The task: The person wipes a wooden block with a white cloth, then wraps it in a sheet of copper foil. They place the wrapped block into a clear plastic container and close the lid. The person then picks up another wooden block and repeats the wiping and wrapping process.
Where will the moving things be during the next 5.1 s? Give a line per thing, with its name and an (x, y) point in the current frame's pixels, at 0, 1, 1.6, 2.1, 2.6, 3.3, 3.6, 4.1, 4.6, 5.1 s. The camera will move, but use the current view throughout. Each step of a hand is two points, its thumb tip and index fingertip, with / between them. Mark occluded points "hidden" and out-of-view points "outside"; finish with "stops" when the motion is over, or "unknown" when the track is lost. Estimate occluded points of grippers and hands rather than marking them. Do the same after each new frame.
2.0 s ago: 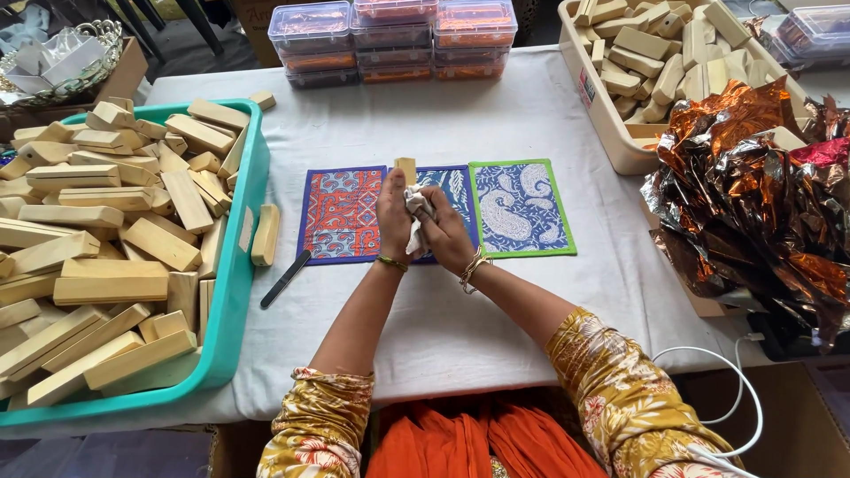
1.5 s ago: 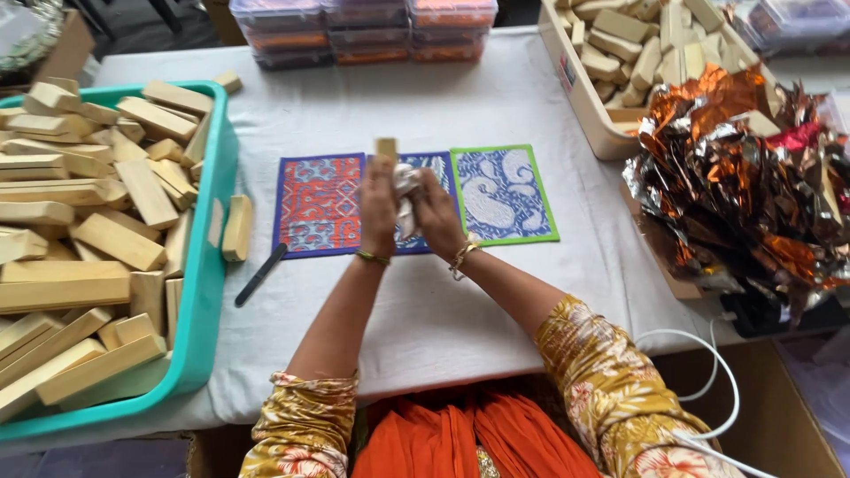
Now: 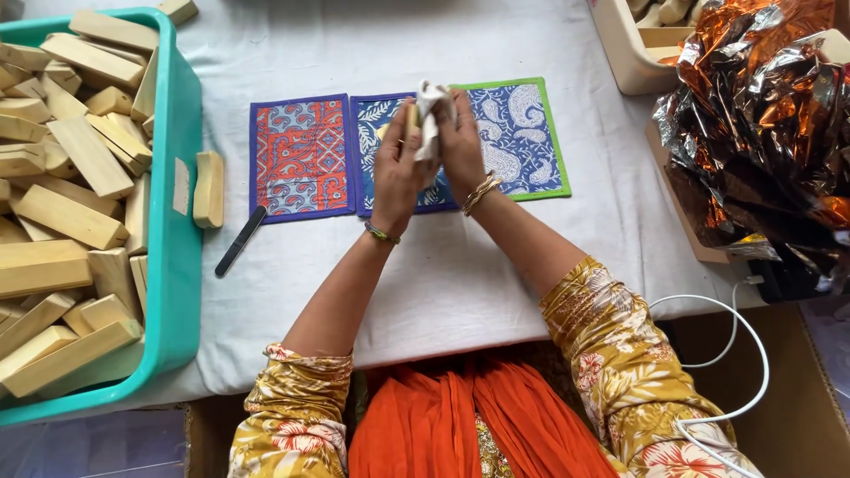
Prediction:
white cloth: (429, 117) (409, 157) (423, 122) (445, 113) (447, 126) (468, 119) (420, 185) (449, 130) (399, 151) (479, 101)
wooden block: (413, 125) (339, 126) (321, 158) stops
wooden block: (382, 133) (382, 133) (397, 115) (435, 104) (446, 126) (462, 158) (397, 145) (465, 213) (463, 189) (460, 163)
left hand: (415, 129)/(412, 100) (341, 114)/(325, 98) (415, 149)/(397, 109) (438, 146)/(429, 109) (441, 150)/(430, 118) (472, 158)/(469, 136) (398, 123)/(392, 113) (452, 152)/(441, 124) (365, 130)/(381, 116) (475, 177)/(460, 127)
right hand: (435, 103)/(431, 95) (415, 134)/(404, 132) (449, 109)/(436, 86) (451, 107)/(456, 77) (470, 105)/(460, 73) (481, 91)/(460, 101) (417, 137)/(421, 154) (476, 103)/(453, 103) (402, 160)/(398, 138) (463, 97)/(466, 92)

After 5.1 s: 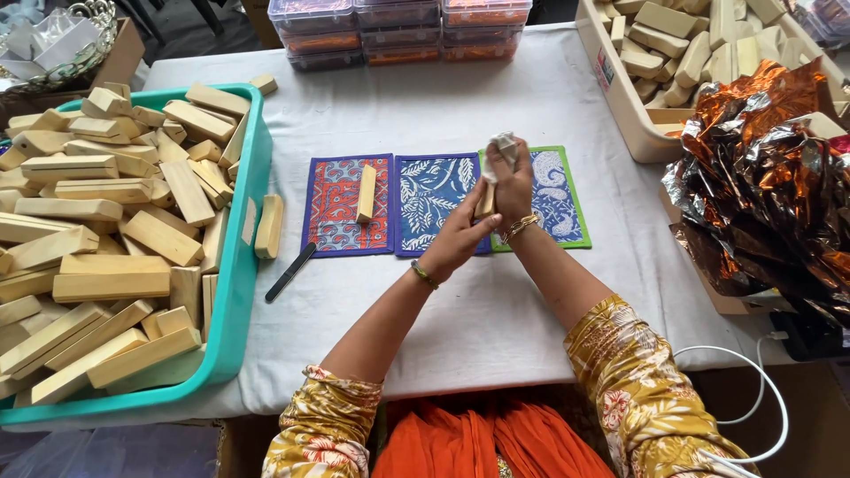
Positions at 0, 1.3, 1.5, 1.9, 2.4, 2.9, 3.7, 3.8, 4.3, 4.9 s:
white cloth: (503, 151) (455, 179) (496, 154) (450, 189) (452, 179) (507, 143) (430, 181) (416, 206) (471, 169) (452, 177)
wooden block: (367, 193) (367, 193) (367, 193) (367, 193) (367, 193) (367, 193) (367, 193) (367, 193) (367, 193) (408, 166)
wooden block: (486, 199) (492, 197) (492, 197) (446, 158) (451, 155) (490, 191) (411, 160) (393, 169) (438, 183) (438, 170)
left hand: (498, 213)/(486, 172) (439, 175)/(462, 175) (482, 193)/(489, 190) (432, 175)/(433, 152) (444, 181)/(445, 169) (497, 205)/(489, 178) (406, 168)/(433, 159) (383, 165)/(410, 159) (423, 176)/(421, 162) (401, 167)/(404, 159)
right hand: (490, 148)/(492, 144) (459, 180)/(463, 142) (507, 147)/(492, 143) (449, 188)/(453, 159) (460, 178)/(459, 157) (527, 132)/(500, 135) (443, 187)/(434, 176) (429, 209)/(418, 190) (480, 160)/(480, 147) (468, 166)/(464, 151)

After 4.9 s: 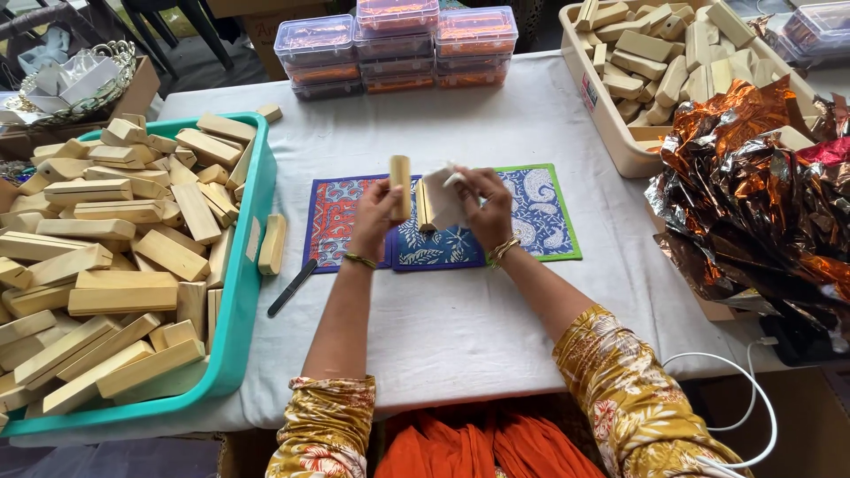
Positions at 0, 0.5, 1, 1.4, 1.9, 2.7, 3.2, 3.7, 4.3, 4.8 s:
white cloth: (444, 197) (460, 181) (448, 194) (458, 187) (449, 191) (423, 210) (447, 182) (463, 186) (472, 178) (446, 194)
wooden block: (400, 187) (456, 224) (446, 226) (451, 223) (441, 209) (423, 185) (443, 217) (446, 193) (448, 196) (436, 174)
left hand: (394, 188)/(398, 181) (445, 204)/(457, 194) (436, 195)/(442, 188) (438, 194)/(450, 186) (429, 195)/(452, 203) (390, 185)/(431, 187) (432, 193)/(448, 190) (445, 199)/(440, 177) (453, 196)/(453, 184) (442, 192)/(426, 160)
right hand: (459, 186)/(454, 171) (472, 176)/(471, 157) (462, 187)/(455, 173) (470, 178)/(468, 163) (454, 188)/(452, 175) (427, 222)/(424, 202) (451, 186)/(446, 177) (460, 182)/(452, 184) (463, 181)/(470, 160) (448, 194)/(439, 182)

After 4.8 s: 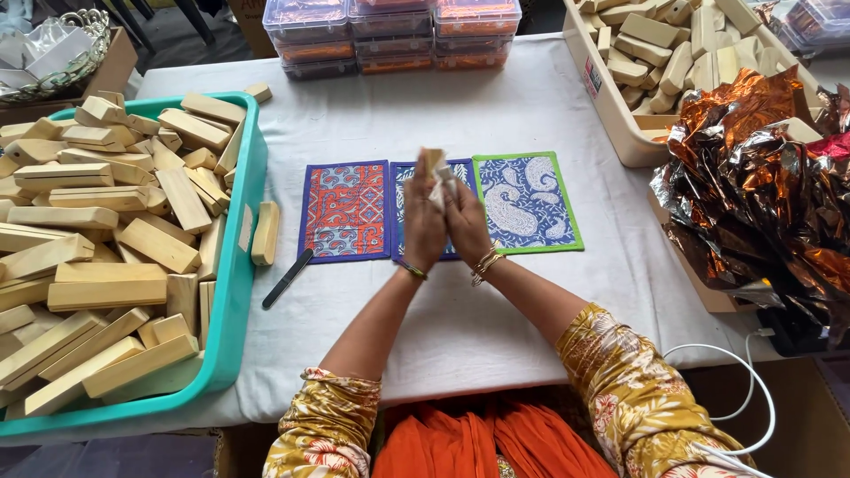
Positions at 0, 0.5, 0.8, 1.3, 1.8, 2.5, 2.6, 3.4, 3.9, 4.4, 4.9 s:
white cloth: (442, 187) (442, 196) (434, 217) (393, 163) (288, 211) stops
wooden block: (433, 167) (430, 179) (427, 186) (464, 191) (461, 186) (452, 174) (447, 171) (447, 187) (441, 202) (452, 200) (453, 199)
wooden block: (422, 187) (422, 187) (422, 187) (422, 187) (422, 187) (441, 175) (439, 176) (452, 196) (447, 212) stops
left hand: (438, 185)/(422, 151) (433, 189)/(421, 169) (413, 183)/(421, 174) (396, 173)/(394, 156) (382, 193)/(357, 182) (437, 196)/(427, 175) (446, 195)/(440, 172) (432, 203)/(429, 185) (429, 220)/(425, 195) (438, 222)/(431, 200) (440, 223)/(433, 199)
right hand: (444, 187)/(434, 174) (444, 190)/(435, 210) (438, 203)/(440, 217) (430, 198)/(452, 151) (461, 196)/(466, 178) (457, 176)/(455, 172) (457, 173)/(452, 168) (445, 208)/(440, 180) (453, 219)/(442, 197) (492, 173)/(511, 146) (719, 133)/(774, 121)

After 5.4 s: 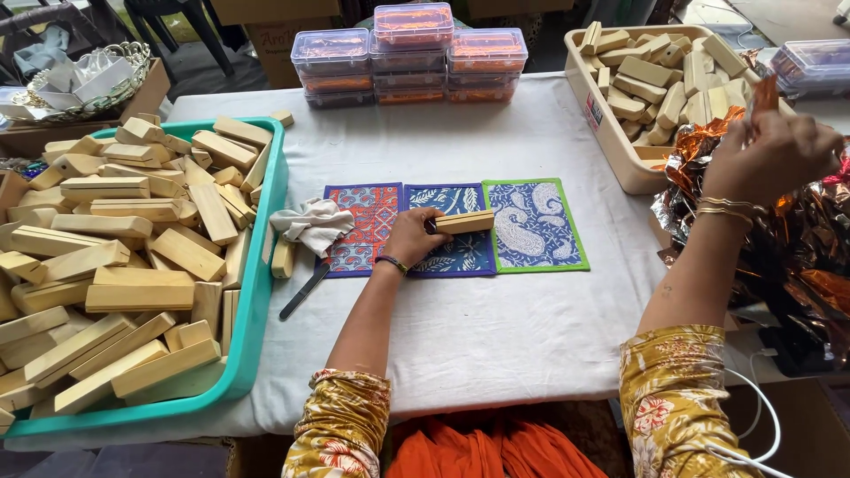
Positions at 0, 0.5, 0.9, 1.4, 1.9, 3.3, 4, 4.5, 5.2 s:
wooden block: (464, 216) (406, 181) (392, 153) (450, 185) (436, 201) (471, 201) (467, 202) (466, 214) (463, 222)
wooden block: (465, 226) (411, 188) (401, 158) (455, 192) (440, 207) (468, 208) (464, 209) (466, 222) (463, 230)
copper foil sheet: (762, 106) (482, 192) (509, 160) (466, 212) (461, 197) (463, 196) (454, 220) (458, 215) (460, 214)
left hand: (451, 239)/(444, 220) (409, 206)/(398, 195) (399, 184)/(389, 171) (448, 210)/(436, 194) (435, 220)/(421, 204) (461, 219)/(445, 201) (430, 221)/(423, 206) (417, 230)/(419, 210) (451, 239)/(448, 216)
right hand: (742, 127)/(745, 134) (517, 171)/(506, 162) (552, 161)/(551, 155) (505, 200)/(509, 212) (499, 213)/(505, 204) (476, 219)/(486, 206) (477, 221)/(483, 203) (484, 227)/(481, 209) (478, 239)/(472, 219)

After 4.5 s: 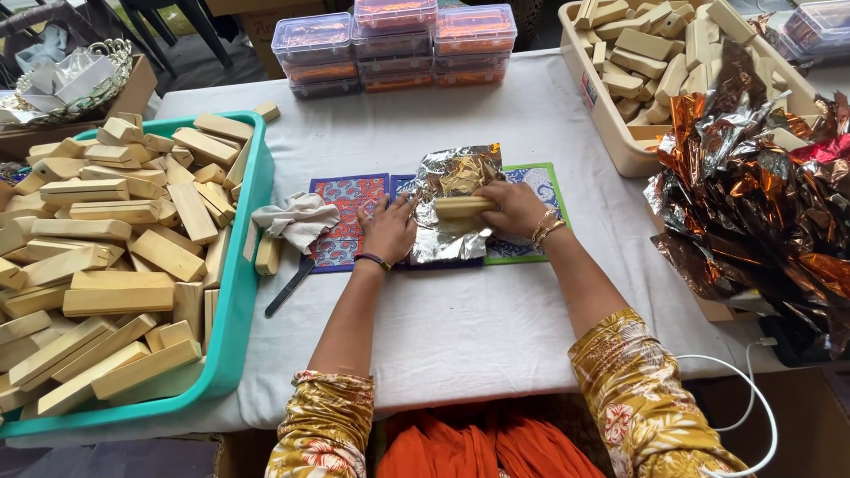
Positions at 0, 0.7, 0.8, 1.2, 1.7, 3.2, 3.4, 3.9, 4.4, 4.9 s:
copper foil sheet: (454, 203) (455, 202) (455, 202) (457, 203) (456, 186) stops
left hand: (413, 221)/(415, 200) (446, 229)/(442, 205) (446, 229)/(443, 206) (449, 227)/(445, 205) (445, 218)/(446, 200) (435, 205)/(435, 205) (440, 200)/(420, 175) (452, 226)/(452, 204) (454, 225)/(453, 206) (393, 182)/(388, 182)
right hand: (481, 214)/(477, 196) (474, 227)/(468, 206) (474, 235)/(464, 199) (496, 253)/(472, 181) (470, 218)/(477, 213) (471, 210)/(481, 205) (473, 209)/(481, 203) (474, 205)/(479, 197) (470, 220)/(467, 210) (469, 216)/(467, 207)

